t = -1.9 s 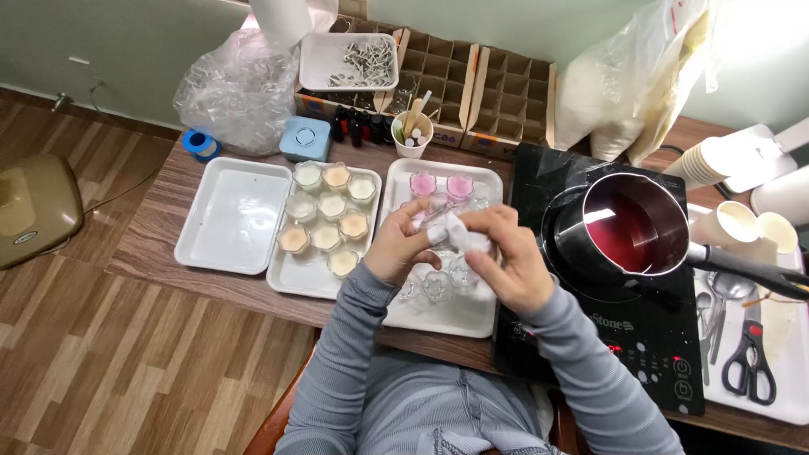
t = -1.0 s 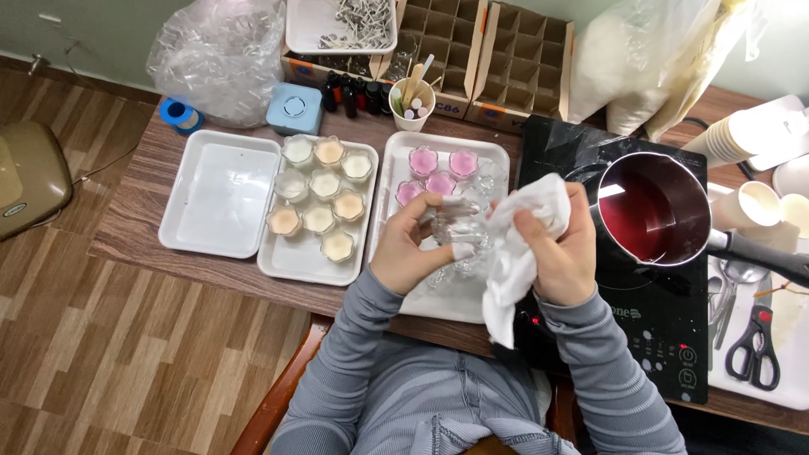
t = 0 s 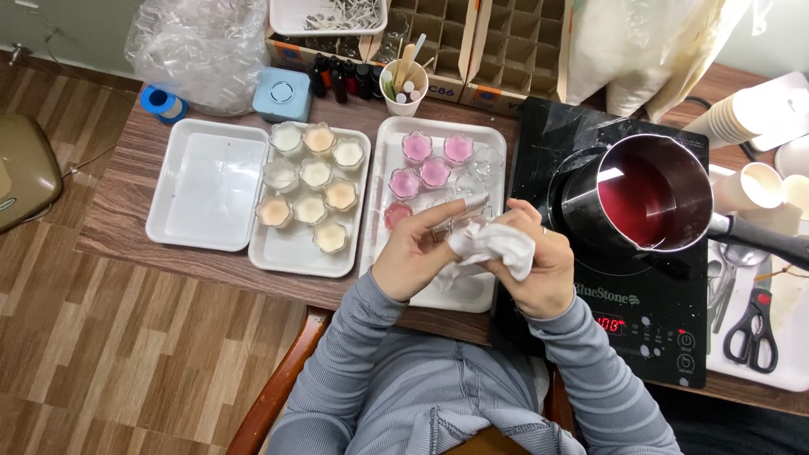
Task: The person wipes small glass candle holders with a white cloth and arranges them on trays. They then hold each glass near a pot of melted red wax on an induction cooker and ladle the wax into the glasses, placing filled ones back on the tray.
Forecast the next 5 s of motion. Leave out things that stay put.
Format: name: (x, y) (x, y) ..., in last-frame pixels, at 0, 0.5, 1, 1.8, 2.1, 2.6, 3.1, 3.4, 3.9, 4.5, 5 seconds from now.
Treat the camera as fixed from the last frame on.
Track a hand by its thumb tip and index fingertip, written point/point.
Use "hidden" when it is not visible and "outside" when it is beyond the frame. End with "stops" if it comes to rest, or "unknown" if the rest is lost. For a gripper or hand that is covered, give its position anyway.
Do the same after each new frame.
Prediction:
white cloth: (493, 246) (502, 249) (505, 246) (482, 270) (546, 214) (488, 252) (538, 221) (514, 233) (479, 249) (471, 252) (484, 252)
clear glass candle holder: (463, 227) (474, 232) (468, 236) (457, 237) (457, 237) (463, 249) (453, 239) (458, 233) (452, 242) (456, 224) (468, 222)
left hand: (464, 243)/(470, 204) (467, 251)/(485, 204) (468, 250)/(482, 202) (451, 243)/(461, 221) (436, 223)/(460, 218) (465, 249)/(476, 236) (441, 242)/(447, 218) (444, 229)/(458, 214) (445, 222)/(461, 228) (451, 235)/(458, 203) (457, 236)/(457, 197)
right hand: (479, 257)/(481, 239) (502, 249)/(493, 230) (495, 248)/(498, 222) (484, 284)/(479, 260) (543, 223)/(554, 193) (473, 241)/(481, 220) (532, 209)/(542, 193) (499, 239)/(510, 208) (482, 265)/(476, 252) (481, 257)/(464, 239) (478, 267)/(474, 231)

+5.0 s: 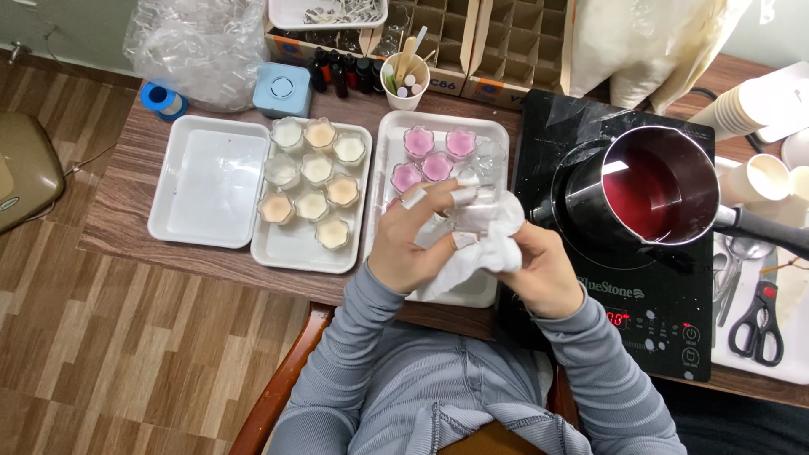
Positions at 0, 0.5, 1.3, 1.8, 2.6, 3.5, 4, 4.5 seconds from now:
white cloth: (487, 246) (496, 253) (502, 239) (499, 240) (498, 235) (502, 254) (552, 267) (543, 243)
clear glass candle holder: (470, 217) (469, 223) (484, 216) (484, 208) (488, 214) (471, 231) (476, 222) (492, 242)
left hand: (459, 231)/(459, 191) (464, 238)/(471, 195) (453, 241)/(477, 215) (466, 231)/(467, 189) (457, 236)/(480, 196) (477, 258)/(468, 205) (450, 224)/(478, 204) (490, 263)/(500, 219)
right hand: (481, 263)/(476, 225) (484, 253)/(494, 229) (496, 248)/(491, 223) (492, 246)/(484, 222) (498, 244)/(490, 225) (493, 249)/(502, 223) (543, 183)/(559, 174) (496, 230)/(498, 196)

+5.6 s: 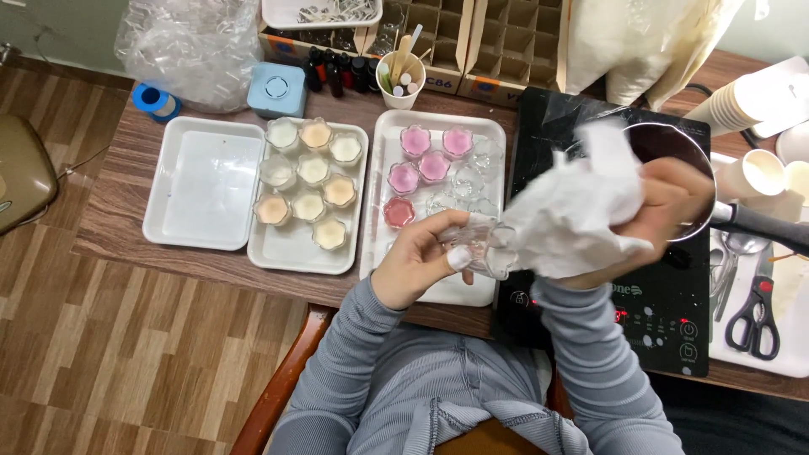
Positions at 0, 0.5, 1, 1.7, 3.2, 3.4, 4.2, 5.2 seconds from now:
white cloth: (575, 212) (485, 225) (494, 241) (488, 252) (611, 251) (603, 250) (530, 243) (508, 170)
clear glass candle holder: (485, 248) (451, 218) (465, 226) (468, 249) (474, 278) (479, 277) (476, 271) (476, 271)
left hand: (466, 255)/(478, 221) (448, 238)/(448, 196) (442, 247)/(462, 206) (468, 272)/(479, 223) (467, 297)/(477, 251) (472, 293)/(486, 260) (495, 298)/(478, 211) outside
right hand: (526, 199)/(589, 177) (477, 265)/(469, 235) (525, 216)/(485, 206) (481, 237)/(494, 218) (723, 225)/(702, 272) (709, 217)/(691, 266) (602, 214)/(587, 233) (525, 154)/(514, 150)

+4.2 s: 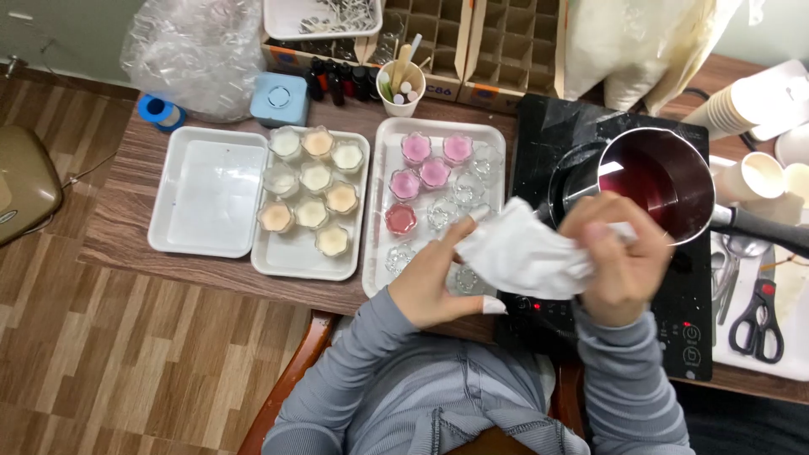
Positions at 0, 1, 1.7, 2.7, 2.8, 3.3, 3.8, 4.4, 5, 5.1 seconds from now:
white cloth: (525, 253) (502, 180) (467, 68) (465, 69) (467, 69) (465, 68) (468, 66) (480, 89) (492, 203) (493, 215)
clear glass candle holder: hidden hidden hidden hidden hidden hidden (402, 11) (400, 67) (446, 222) (445, 227)
left hand: (492, 307)/(474, 220) (389, 14)/outside (397, 45)/(392, 32) (402, 48)/(405, 45) (401, 50)/(399, 43) (400, 50)/(400, 52) (403, 29)/(407, 13) (387, 58)/(389, 32) (457, 248)/(452, 202) (458, 254)/(454, 207)
right hand: (594, 224)/(580, 242) (518, 164)/(508, 160) (480, 42)/(474, 41) (479, 48)/(475, 46) (481, 50)/(475, 48) (482, 52)/(475, 46) (485, 51)/(476, 45) (490, 80)/(501, 77) (495, 224)/(505, 213) (495, 250)/(491, 228)

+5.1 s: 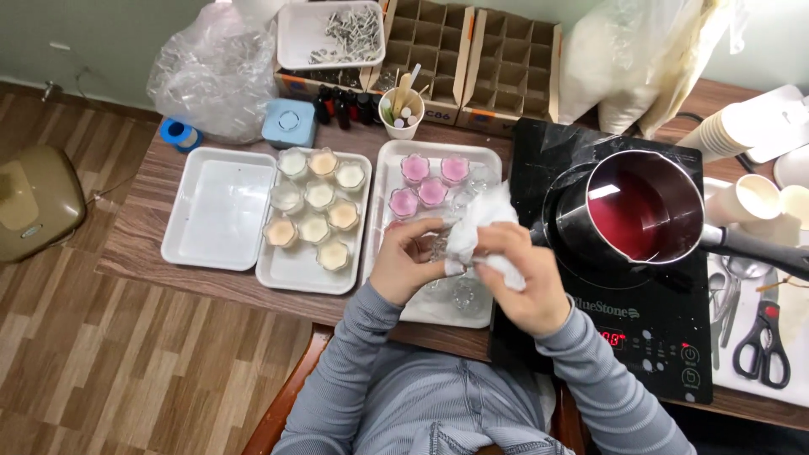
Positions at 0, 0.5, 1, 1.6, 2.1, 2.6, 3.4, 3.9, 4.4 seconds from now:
white cloth: (485, 230) (490, 246) (487, 278) (478, 272) (470, 268) (480, 268) (467, 253) (477, 268) (490, 264)
clear glass candle holder: (442, 243) (452, 246) (459, 254) (452, 252) (447, 254) (439, 257) (453, 269) (458, 257) (464, 237)
left hand: (455, 268)/(452, 224) (460, 267)/(456, 227) (457, 279)/(459, 232) (448, 270)/(455, 227) (450, 273)/(457, 233) (436, 263)/(440, 231) (455, 275)/(464, 269) (452, 281)/(458, 241) (453, 265)/(452, 232)
right hand: (488, 264)/(484, 242) (466, 279)/(476, 268) (475, 276)/(470, 268) (475, 282)/(470, 266) (461, 287)/(467, 259) (468, 287)/(467, 265) (474, 269)/(464, 251) (491, 249)/(467, 233) (469, 249)/(478, 231)

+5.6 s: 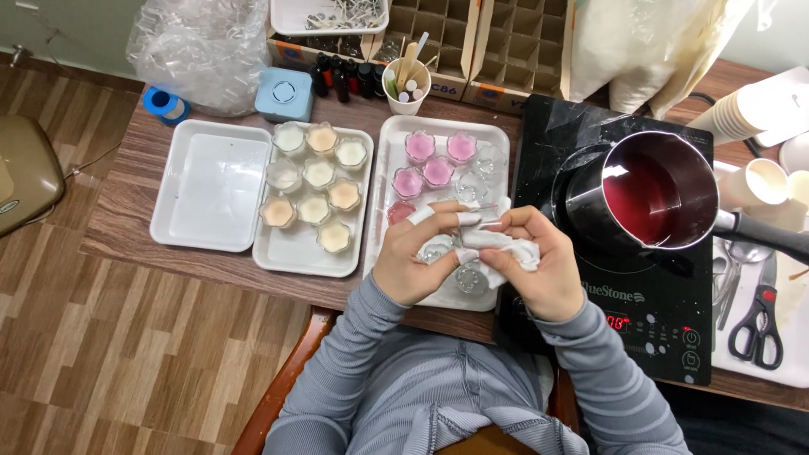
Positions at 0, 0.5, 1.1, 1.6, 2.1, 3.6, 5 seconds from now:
white cloth: (506, 246) (558, 203) (446, 96) (431, 93) (441, 83) stops
clear glass candle holder: (473, 233) (430, 213) (396, 200) (402, 204) (365, 184) (385, 191) (361, 186)
pink candle in glass: (420, 145) (420, 145) (420, 145) (420, 145) (410, 133) (401, 131) (401, 131)
pink candle in glass: (461, 148) (461, 148) (461, 148) (461, 148) hidden (441, 132) hidden
left hand: (462, 252)/(466, 219) (418, 236)/(405, 200) (396, 228)/(375, 190) (401, 233)/(393, 177) (377, 215)/(352, 164) (399, 216)/(378, 170) (379, 209)/(352, 167)
right hand: (483, 260)/(491, 231) (596, 179)/(606, 147) (454, 100)/(445, 82) (443, 93)/(433, 86) (403, 138)/(419, 113) (440, 148)/(438, 119) (414, 176)/(408, 138)

